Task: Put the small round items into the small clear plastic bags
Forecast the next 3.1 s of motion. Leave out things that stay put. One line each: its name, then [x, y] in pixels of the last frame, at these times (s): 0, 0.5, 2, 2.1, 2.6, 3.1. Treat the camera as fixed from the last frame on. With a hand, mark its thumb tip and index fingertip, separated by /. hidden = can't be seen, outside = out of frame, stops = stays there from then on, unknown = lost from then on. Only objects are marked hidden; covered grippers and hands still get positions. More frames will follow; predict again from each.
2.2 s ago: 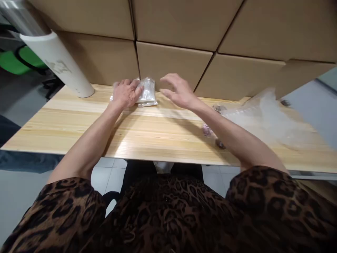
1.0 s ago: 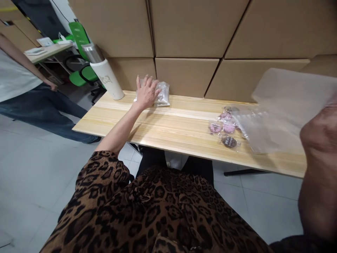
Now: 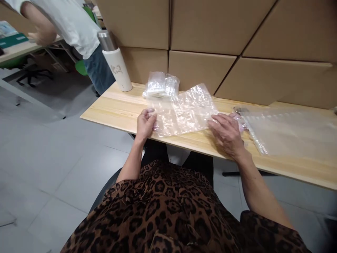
long crinkled clear plastic bag: [183, 112] [172, 114] stops
pink round badge in wrapper: [222, 127] [221, 127] [203, 135] stops
dark round badge in wrapper: [239, 110] [239, 110] [247, 94] [235, 94] [218, 102] [225, 91]
large translucent zip bag: [290, 132] [290, 132] [291, 125] [287, 123] [265, 128] [265, 132]
left hand: [158, 114]/[154, 111] [140, 120]/[137, 111] [208, 133]/[205, 135] stops
right hand: [213, 128]/[206, 122] [219, 135]/[220, 124] [261, 88]/[254, 95] [266, 84]/[261, 94] [235, 96]/[233, 93] [222, 92]/[225, 94]

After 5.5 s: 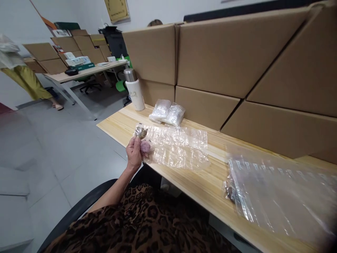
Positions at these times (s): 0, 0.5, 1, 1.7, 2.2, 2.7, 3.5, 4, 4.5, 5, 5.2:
long crinkled clear plastic bag: [176, 146] [176, 146] [176, 146] [176, 146] [176, 146] [176, 146] [176, 146] [176, 146] [198, 163] [190, 168] [190, 168]
pink round badge in wrapper: [145, 147] [135, 123] [138, 142] [156, 144] [152, 142] [150, 142] [166, 148] [181, 163] [244, 182] [180, 150] [176, 150]
dark round badge in wrapper: [141, 132] [136, 118] [133, 117] [133, 117] [133, 117] [133, 117] [125, 117] [121, 116] stops
olive-brown round badge in wrapper: hidden hidden hidden [131, 146] [122, 144] [125, 144] [134, 149] [161, 162] [228, 177] [158, 148] [155, 148]
left hand: [139, 136]/[140, 142] [131, 113]/[133, 121] [136, 136]/[139, 135] [154, 140]/[159, 136] [147, 137]/[151, 136] [149, 140]/[152, 137] [143, 115]/[143, 111] [136, 122]/[136, 117] [165, 152]/[169, 141] [172, 148]/[179, 143] [177, 149]/[178, 143]

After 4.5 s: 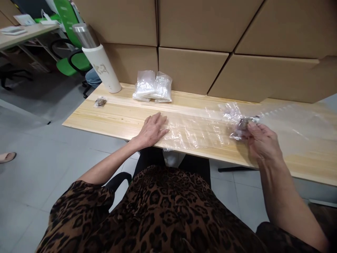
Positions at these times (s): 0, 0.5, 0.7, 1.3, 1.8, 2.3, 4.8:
long crinkled clear plastic bag: [200, 129] [215, 128] [215, 128] [215, 128] [215, 128] [215, 128] [194, 126]
pink round badge in wrapper: [238, 130] [187, 120] [182, 122] [181, 121] [183, 123] [180, 124] [193, 121]
olive-brown round badge in wrapper: [245, 125] [191, 115] [186, 117] [186, 119] [187, 121] [184, 122] hidden
left hand: [166, 130]/[165, 118] [181, 119]/[182, 114] [185, 119]/[180, 115] [187, 122]/[180, 114] [185, 126]/[183, 116] [183, 121]/[180, 118] [185, 118]/[187, 109]
right hand: [245, 121]/[244, 124] [192, 114]/[191, 113] [187, 115]/[183, 116] [187, 120]/[181, 120] [185, 126]/[184, 119] [186, 125]/[185, 118] unknown

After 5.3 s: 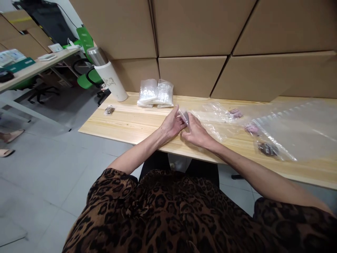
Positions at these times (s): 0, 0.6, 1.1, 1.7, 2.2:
long crinkled clear plastic bag: [205, 123] [198, 126] [196, 129] [197, 121] [186, 119]
pink round badge in wrapper: [194, 121] [193, 116] [191, 116] [180, 112] [186, 112]
left hand: [185, 109]/[184, 112] [190, 111]/[191, 111] [196, 113]/[195, 116] [191, 111]/[186, 108] [183, 102]/[187, 108]
right hand: [181, 133]/[181, 113] [190, 121]/[190, 115] [190, 124]/[189, 117] [206, 113]/[215, 104] [186, 130]/[180, 125]

